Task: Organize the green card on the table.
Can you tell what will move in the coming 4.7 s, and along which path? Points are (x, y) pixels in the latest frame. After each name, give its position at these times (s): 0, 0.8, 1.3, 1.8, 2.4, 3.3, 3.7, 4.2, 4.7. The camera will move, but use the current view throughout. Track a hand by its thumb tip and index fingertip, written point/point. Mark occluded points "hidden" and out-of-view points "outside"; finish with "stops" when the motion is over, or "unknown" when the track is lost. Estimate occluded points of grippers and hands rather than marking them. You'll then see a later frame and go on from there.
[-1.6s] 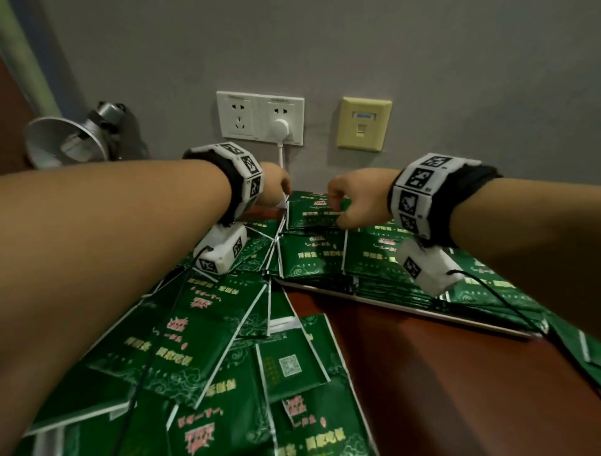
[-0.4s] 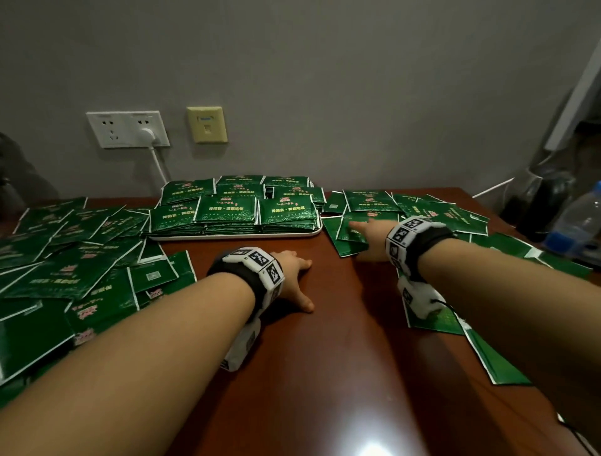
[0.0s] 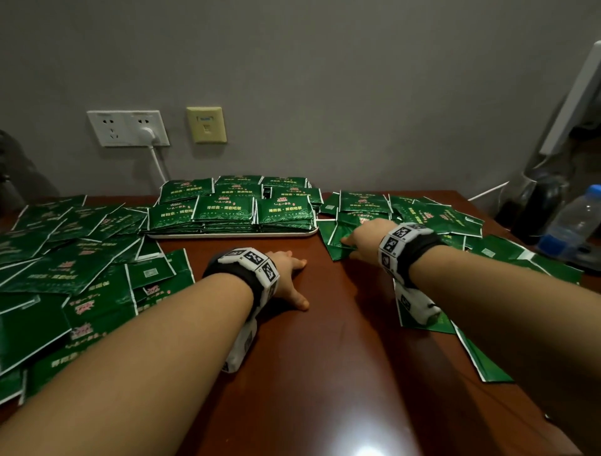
green packet with white edges: (355, 230) (313, 311) (308, 306) (327, 283) (317, 300) (338, 300) (324, 309) (324, 324) (311, 319)
green packet with white edges: (334, 244) (309, 336) (299, 342) (308, 331) (309, 343) (283, 334) (265, 338) (262, 336) (262, 333)
left hand: (307, 305)/(304, 256) (278, 322)/(285, 270) (284, 307)/(293, 266) (281, 355)/(289, 289) (258, 365)/(284, 329) (280, 339)/(280, 292) (241, 332)/(266, 291) (243, 363)/(245, 307) (258, 355)/(247, 321)
right hand: (351, 251)/(343, 241) (316, 303)/(297, 289) (328, 302)/(324, 260) (328, 261)/(346, 263) (321, 274)/(334, 263) (341, 269)/(356, 265) (346, 282)/(332, 267) (312, 329)/(334, 291) (319, 334)/(322, 312)

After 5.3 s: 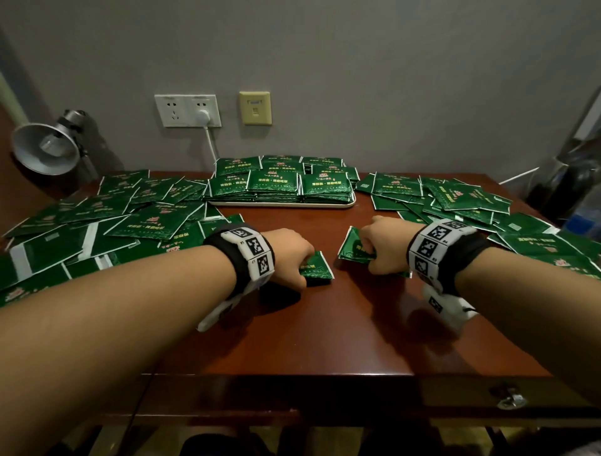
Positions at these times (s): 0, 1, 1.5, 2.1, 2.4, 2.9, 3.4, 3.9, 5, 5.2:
green packet with white edges: (362, 249) (325, 155) (330, 165) stops
green packet with white edges: (313, 268) (293, 158) (294, 166) (282, 164) stops
green packet with white edges: hidden (448, 253) (448, 253) (445, 253) (442, 260) (333, 263) (329, 268) (327, 269) (279, 290) (270, 305)
green packet with white edges: hidden hidden (499, 310) (499, 310) (480, 305) (362, 303) (363, 302) (351, 280) (331, 291) (331, 293)
green packet with white edges: hidden hidden hidden hidden hidden (402, 301) (418, 272) hidden (432, 316) (432, 316)
green packet with white edges: hidden hidden hidden outside (579, 355) (533, 328) (485, 299) hidden hidden hidden
left hand: (305, 280)/(298, 264) (282, 164)/(285, 158) (291, 167)/(295, 162) (369, 249)/(374, 236) (371, 287)/(381, 267) (331, 301)/(318, 278) (302, 301)/(296, 291) (291, 282)/(292, 289) (263, 298)/(292, 281) (255, 303)/(279, 294)
right hand: (368, 267)/(371, 252) (333, 162)/(330, 155) (351, 165)/(344, 161) (442, 271)/(464, 251) (439, 288)/(453, 264) (348, 299)/(338, 255) (388, 393)/(340, 302) (380, 307)/(359, 302) (337, 284)/(345, 269) (361, 295)/(317, 263)

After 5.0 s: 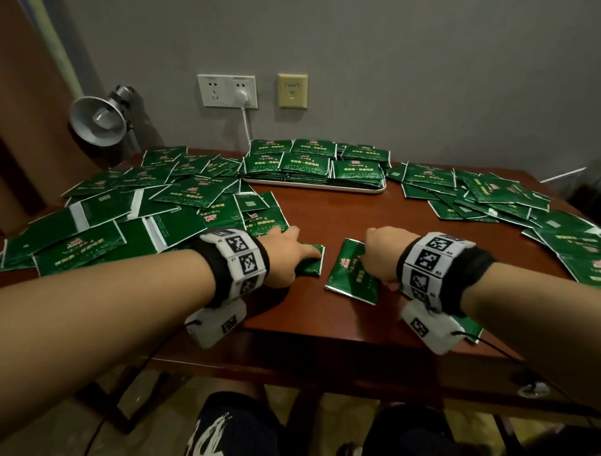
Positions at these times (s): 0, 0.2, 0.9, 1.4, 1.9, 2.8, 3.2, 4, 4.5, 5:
green packet with white edges: (309, 260) (300, 271) (284, 258) (302, 259) (298, 250) (270, 149) (267, 153) (260, 162) stops
green packet with white edges: (355, 272) (355, 272) (341, 267) (342, 267) (351, 235) (303, 148) (300, 153) (312, 155) stops
green packet with white edges: (467, 327) (467, 327) (467, 327) (467, 327) (467, 327) (467, 327) (467, 327) (426, 309) (384, 289) (374, 279)
green packet with white edges: (517, 283) (517, 283) (517, 283) (517, 283) (517, 283) (517, 283) (517, 283) (517, 283) (517, 283) (472, 309)
left hand: (292, 267)/(320, 255) (284, 271)/(307, 265) (297, 279)/(272, 242) (295, 278)/(288, 263) (295, 277)/(287, 249) (264, 170)/(265, 152) (270, 173)/(272, 150) (408, 319)/(417, 277) (383, 332)/(365, 288) (395, 343)/(372, 276)
right hand: (364, 261)/(372, 249) (387, 273)/(345, 240) (346, 289)/(354, 264) (358, 287)/(352, 262) (362, 257)/(362, 238) (313, 166)/(312, 151) (313, 164)/(311, 152) (422, 302)/(420, 274) (444, 315)/(458, 270) (447, 366)/(418, 284)

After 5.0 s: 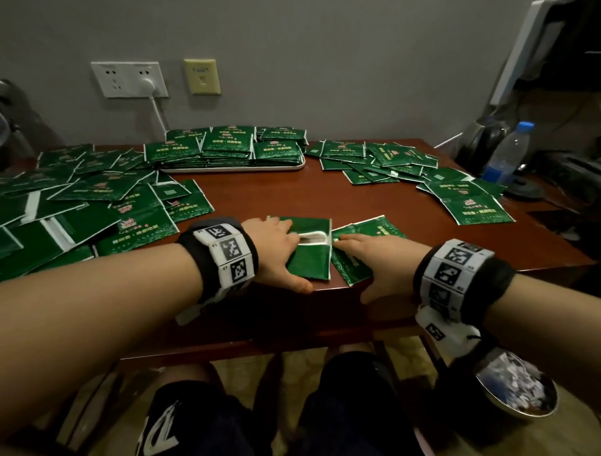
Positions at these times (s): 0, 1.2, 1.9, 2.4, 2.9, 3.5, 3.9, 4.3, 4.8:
green packet with white edges: (305, 248) (279, 244) (277, 248) (268, 235) (279, 232) (269, 216) (237, 152) (239, 123) (245, 127)
green packet with white edges: (366, 246) (328, 193) (320, 242) (317, 239) (325, 234) (321, 227) (289, 163) (265, 143) (266, 142)
left hand: (313, 289)/(293, 240) (271, 247)/(271, 224) (280, 260)/(285, 233) (277, 255)/(255, 243) (273, 247)/(265, 221) (259, 235)/(252, 222) (228, 169)/(226, 153) (231, 131)/(232, 118) (230, 128)/(240, 123)
right hand: (358, 300)/(331, 239) (337, 171)/(324, 159) (337, 258)/(322, 229) (309, 268)/(320, 249) (327, 246)/(328, 235) (332, 243)/(326, 228) (295, 179)/(292, 166) (274, 153)/(267, 143) (275, 152)/(270, 140)

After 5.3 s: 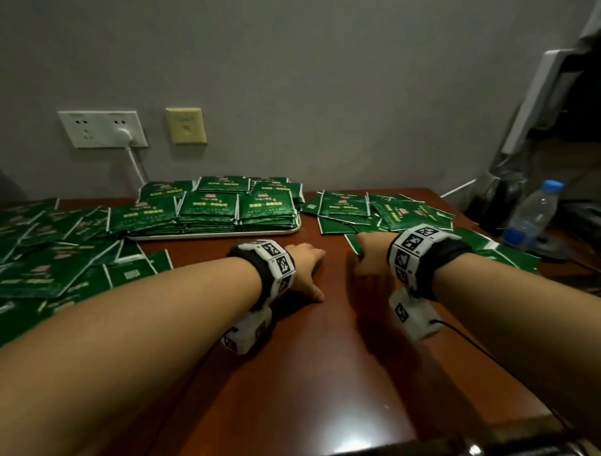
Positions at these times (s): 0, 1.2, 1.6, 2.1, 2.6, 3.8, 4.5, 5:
green packet with white edges: (315, 204) (315, 204) (306, 279) (216, 317) (235, 316) (235, 314) (226, 256) (260, 160)
green packet with white edges: (344, 204) (339, 217) (324, 263) (314, 297) (300, 297) (294, 283) (291, 237) (280, 177)
green packet with white edges: hidden hidden (340, 281) (326, 305) (346, 295) stops
green packet with white edges: (343, 226) (343, 226) (340, 304) hidden hidden (310, 297) stops
left hand: (324, 298)/(319, 257) (327, 298)/(320, 256) (304, 241)/(283, 270) (193, 289)/(199, 297) (247, 339)/(225, 290) (236, 339)/(220, 319) (226, 286)/(221, 246) (258, 178)/(256, 157)
right hand: (355, 264)/(362, 248) (353, 230)/(348, 232) (347, 277)/(322, 276) (300, 332)/(301, 270) (302, 320)/(311, 269) (312, 300)/(308, 280) (307, 256)/(305, 239) (291, 196)/(287, 183)

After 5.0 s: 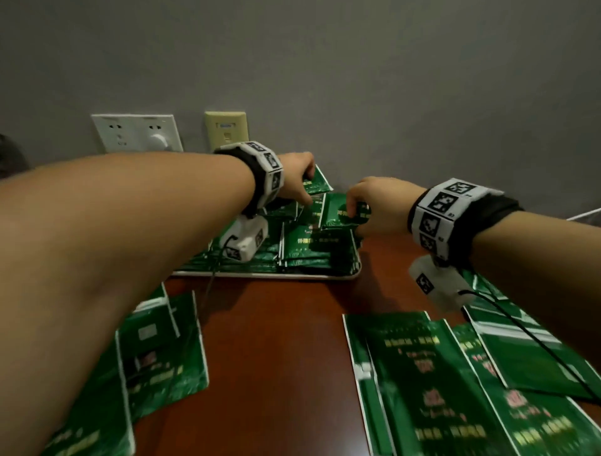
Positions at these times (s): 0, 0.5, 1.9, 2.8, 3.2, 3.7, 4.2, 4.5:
green packet with white edges: (315, 181) (269, 204) stops
green packet with white edges: (345, 212) (317, 202) (329, 235) stops
green packet with white edges: (434, 390) (434, 390) (341, 369) (270, 391) (273, 391) (270, 390) (264, 391) (266, 396)
green packet with white edges: (371, 367) (371, 367) (371, 367) (346, 351) (353, 349) (340, 374) (318, 383) (317, 387)
left hand: (310, 203)/(308, 176) (293, 181)/(308, 168) (319, 413)/(323, 366) outside/(278, 376) outside/(276, 375) outside/(268, 367) outside/(238, 429) outside/(232, 436)
right hand: (353, 232)/(349, 215) (325, 223)/(324, 206) (349, 404)/(328, 378) outside/(332, 392) (354, 419)/(349, 382) (367, 430)/(356, 383) outside/(343, 435) outside

